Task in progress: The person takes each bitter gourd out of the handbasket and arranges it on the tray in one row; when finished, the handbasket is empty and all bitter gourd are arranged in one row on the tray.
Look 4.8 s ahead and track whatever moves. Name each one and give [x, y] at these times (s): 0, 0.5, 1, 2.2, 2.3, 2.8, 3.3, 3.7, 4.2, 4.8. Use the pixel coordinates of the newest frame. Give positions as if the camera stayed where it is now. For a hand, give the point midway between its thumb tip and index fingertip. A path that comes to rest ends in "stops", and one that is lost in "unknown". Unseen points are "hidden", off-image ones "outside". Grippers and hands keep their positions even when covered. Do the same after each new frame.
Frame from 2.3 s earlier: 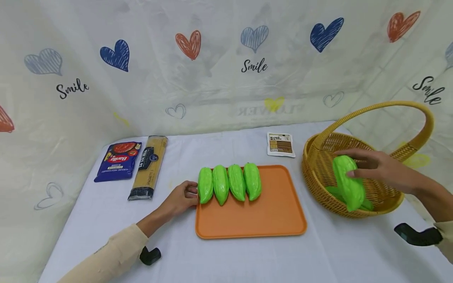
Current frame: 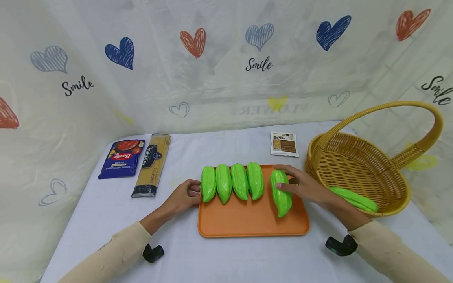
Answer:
green bitter gourd: [281, 193] [276, 185] [271, 181] stops
right hand: [281, 177] [277, 170] [272, 167] [271, 166] [271, 165] [275, 165] [289, 167] [304, 175] [335, 179] [335, 177]

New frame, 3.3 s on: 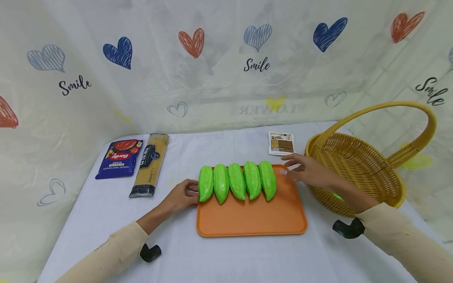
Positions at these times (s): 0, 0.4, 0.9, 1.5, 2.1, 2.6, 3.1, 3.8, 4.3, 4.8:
green bitter gourd: [340, 197] [340, 197] [340, 197] [340, 197] [340, 197] [350, 195] [342, 181] stops
right hand: [287, 167] [301, 175] [332, 179] [332, 176] [334, 188] [335, 182] [333, 167] [340, 170] [338, 174] [338, 170]

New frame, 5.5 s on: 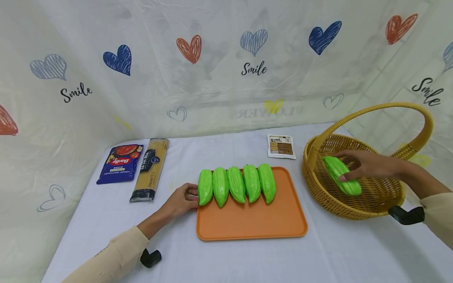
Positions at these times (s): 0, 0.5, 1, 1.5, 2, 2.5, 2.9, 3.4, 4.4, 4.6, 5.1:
green bitter gourd: [343, 176] [346, 175] [350, 176] [339, 179] [318, 180] [297, 188] [285, 187] [280, 186] [283, 187] [282, 188] [286, 188]
right hand: [343, 167] [347, 166] [351, 170] [343, 181] [324, 178] [304, 180] [297, 185] [287, 175] [285, 174] [283, 172] [287, 173]

